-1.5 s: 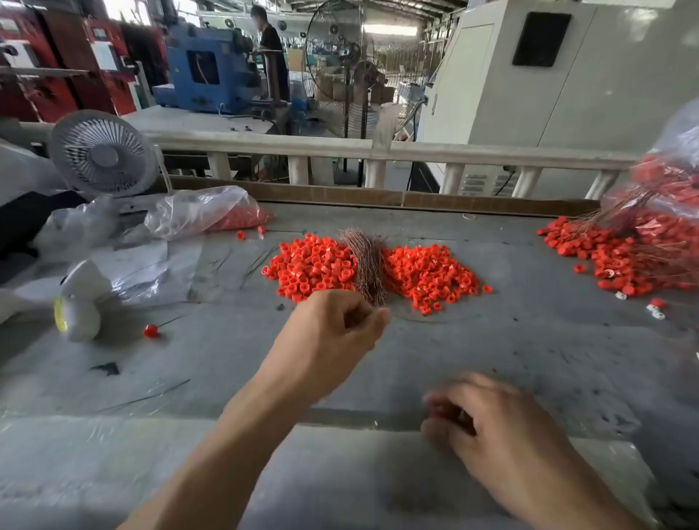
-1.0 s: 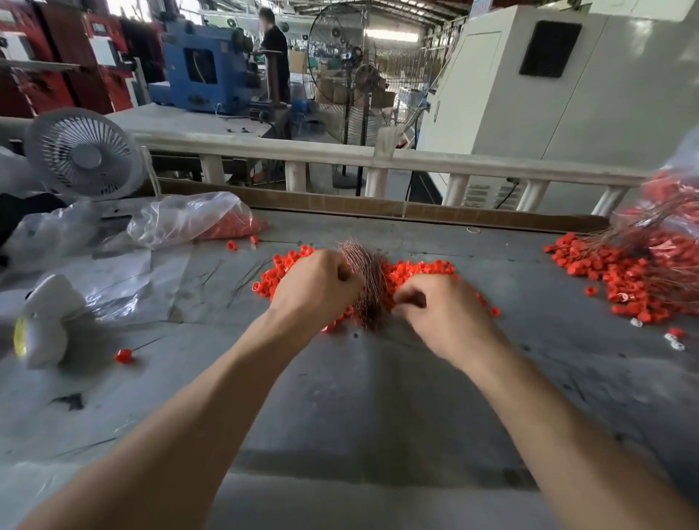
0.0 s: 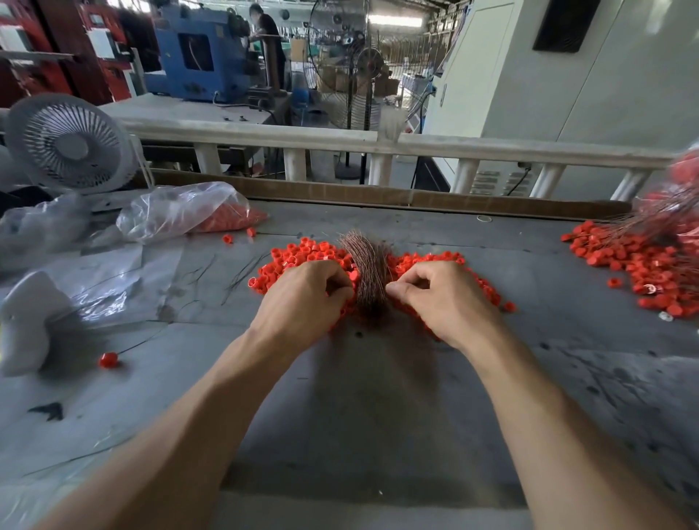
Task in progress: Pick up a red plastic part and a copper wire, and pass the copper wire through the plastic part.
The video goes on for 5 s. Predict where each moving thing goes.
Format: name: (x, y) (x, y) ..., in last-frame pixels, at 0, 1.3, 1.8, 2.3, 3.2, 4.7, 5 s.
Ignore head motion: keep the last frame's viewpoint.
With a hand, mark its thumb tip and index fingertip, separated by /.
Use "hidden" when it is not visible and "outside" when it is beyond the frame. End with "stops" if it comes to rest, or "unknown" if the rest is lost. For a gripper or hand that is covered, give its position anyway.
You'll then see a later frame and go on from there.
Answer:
red plastic cap: hidden hidden hidden hidden (361, 261) (376, 275) (373, 274)
thin copper wire: hidden hidden (390, 252) (439, 258) (385, 268) (386, 280) (385, 280)
left hand: (347, 288)/(348, 288) (372, 267)/(364, 277) (349, 255)/(347, 269) (336, 326)/(320, 313) (356, 272)/(363, 253) (363, 281)/(381, 267) (362, 282)/(377, 269)
right hand: (386, 284)/(399, 294) (366, 281)/(365, 276) (408, 241)/(403, 240) (450, 247)/(449, 246) (394, 261)/(390, 262) (386, 278)/(385, 284) (388, 275)/(385, 283)

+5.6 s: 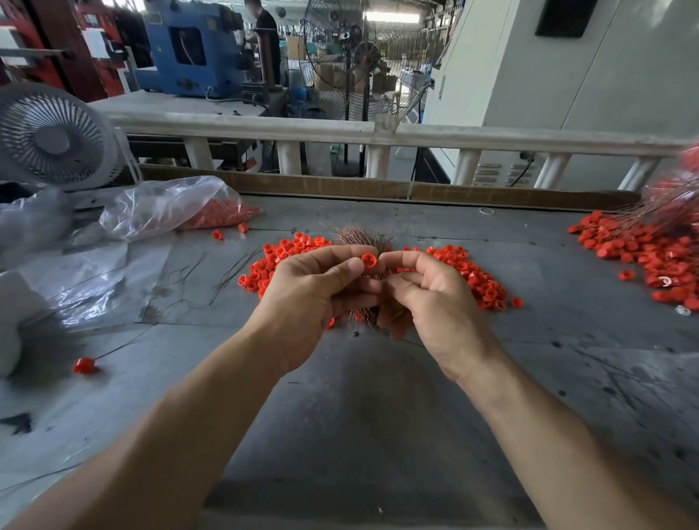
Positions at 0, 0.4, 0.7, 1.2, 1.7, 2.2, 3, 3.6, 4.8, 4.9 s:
small red plastic insert: hidden hidden hidden hidden (401, 258) (393, 264) (388, 257) (379, 262) stops
right hand: (387, 275)/(377, 264) (392, 273)/(382, 268) (445, 277)/(447, 284) (431, 293)/(436, 302) (409, 258)/(408, 263) (395, 269)/(394, 266) (389, 263)/(390, 258) (385, 265)/(382, 261) stops

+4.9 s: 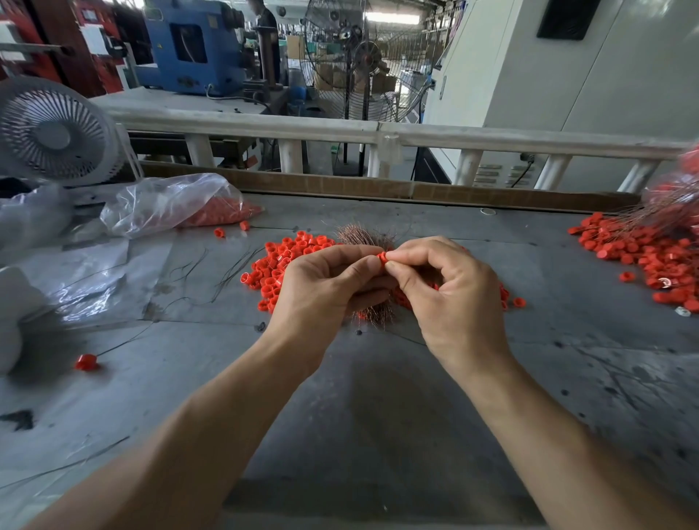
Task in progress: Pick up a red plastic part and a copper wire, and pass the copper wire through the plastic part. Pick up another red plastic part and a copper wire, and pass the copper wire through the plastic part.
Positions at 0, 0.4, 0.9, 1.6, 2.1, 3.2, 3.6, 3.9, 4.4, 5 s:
red plastic cap: (381, 257) (379, 257) (379, 263) (384, 264) (378, 259) (491, 256) (504, 270) (514, 282) (531, 302) (531, 302)
thin copper wire: (379, 274) (377, 275) (370, 281) (370, 286) (366, 285) (481, 212) hidden hidden hidden hidden
small red plastic insert: (384, 257) (382, 257) (380, 263) (385, 264) (379, 259) (491, 256) (504, 270) (514, 282) (531, 302) (531, 302)
left hand: (375, 263)/(383, 257) (373, 265)/(381, 255) (374, 267)/(381, 263) (369, 265)/(380, 268) (365, 264)/(373, 263) (367, 277)/(381, 277) (359, 272)/(374, 274) (351, 272)/(360, 272) (351, 282)/(358, 280) (347, 280)/(354, 282)
right hand: (391, 264)/(390, 262) (387, 266)/(386, 261) (376, 270)/(385, 263) (388, 264)/(392, 268) (382, 265)/(375, 251) (496, 255)/(491, 250) (539, 299)/(528, 292) (512, 277)/(503, 268) (371, 287)/(381, 275) (380, 284)/(393, 290)

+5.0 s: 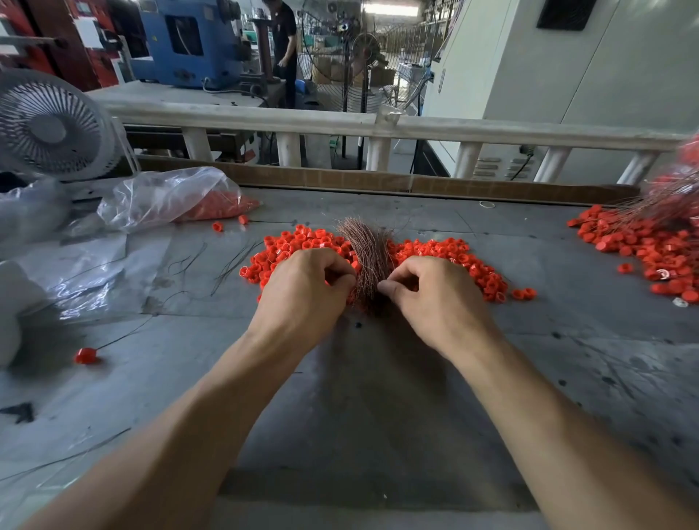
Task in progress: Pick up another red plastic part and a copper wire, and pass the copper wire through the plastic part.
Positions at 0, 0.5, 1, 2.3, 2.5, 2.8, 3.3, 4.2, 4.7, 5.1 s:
red plastic cap: hidden hidden hidden (330, 313) (330, 313) (334, 317) (346, 296) (374, 248) (379, 247) (372, 246)
thin copper wire: hidden (385, 260) (375, 262) (399, 233) (442, 221) (444, 231) (410, 241) (386, 253) (388, 252) (383, 255)
left hand: (347, 273)/(354, 275) (357, 270)/(366, 270) (370, 272)/(377, 263) (337, 239)/(338, 252) (340, 296)/(325, 296) (340, 314)/(325, 304) (352, 291)/(346, 284) (374, 265)/(380, 238) (377, 261)/(383, 239) (375, 264)/(386, 232)
right hand: (380, 277)/(392, 283) (389, 252)/(401, 264) (379, 262)/(382, 265) (425, 223)/(414, 223) (469, 206)/(454, 206) (469, 217)/(453, 210) (425, 237)/(417, 232) (390, 252)/(388, 258) (394, 249)/(389, 253) (388, 252)/(383, 256)

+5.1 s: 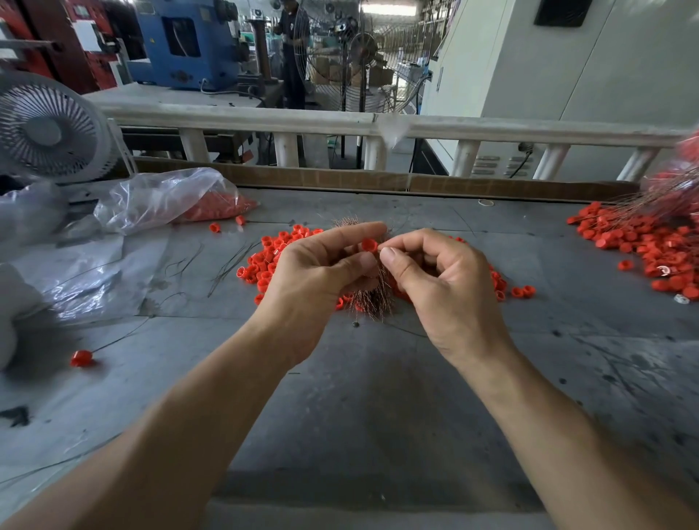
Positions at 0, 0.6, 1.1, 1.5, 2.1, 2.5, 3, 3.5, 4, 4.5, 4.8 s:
small red plastic insert: hidden hidden hidden hidden hidden hidden hidden (417, 249) (394, 251) (390, 251) (392, 245)
left hand: (372, 263)/(383, 231) (368, 260)/(375, 239) (366, 252)/(378, 236) (365, 256)/(379, 240) (358, 247)/(370, 236) (352, 243)/(368, 237) (352, 246)/(366, 240) (358, 250)/(370, 245) (360, 251)/(370, 244) (363, 251)/(373, 246) (368, 253)/(380, 247)
right hand: (385, 250)/(380, 254) (386, 252)/(382, 259) (390, 248)/(388, 256) (390, 248)/(387, 257) (401, 251)/(383, 252) (388, 263)/(375, 256) (419, 288)/(436, 295) (417, 245)/(422, 255) (396, 258)/(395, 255) (393, 255)/(393, 250) (396, 246)/(397, 243)

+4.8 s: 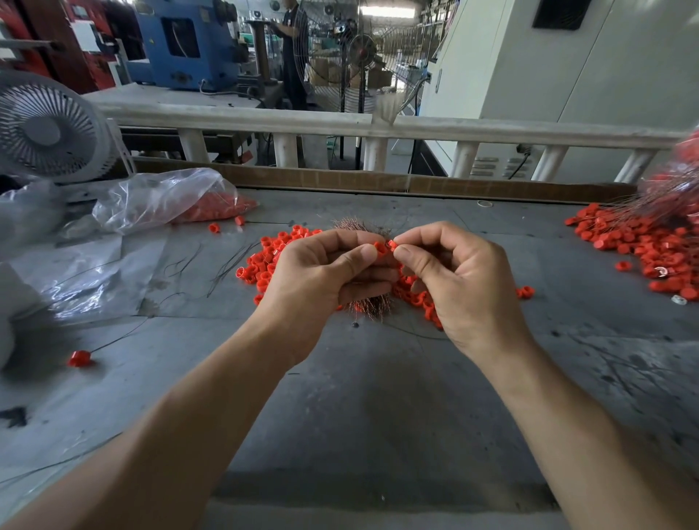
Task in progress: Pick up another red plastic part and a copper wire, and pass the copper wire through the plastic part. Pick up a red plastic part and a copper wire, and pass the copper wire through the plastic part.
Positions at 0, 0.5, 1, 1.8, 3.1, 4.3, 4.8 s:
red plastic cap: (380, 248) (382, 250) (381, 251) (388, 254) (524, 271) (533, 289) (533, 289)
small red plastic insert: (392, 245) (384, 250) (382, 251) (389, 254) (524, 271) (533, 289) (533, 289)
left hand: (368, 253)/(379, 247) (374, 257)/(385, 249) (371, 256)/(382, 254) (372, 255)/(384, 260) (338, 256)/(350, 258) (356, 285)/(355, 289) (366, 297)/(366, 295)
right hand: (396, 247)/(397, 243) (389, 255)/(389, 247) (379, 261)/(385, 249) (389, 255)/(396, 258) (530, 279)/(520, 269) (385, 303)/(380, 285) (381, 266)/(384, 266)

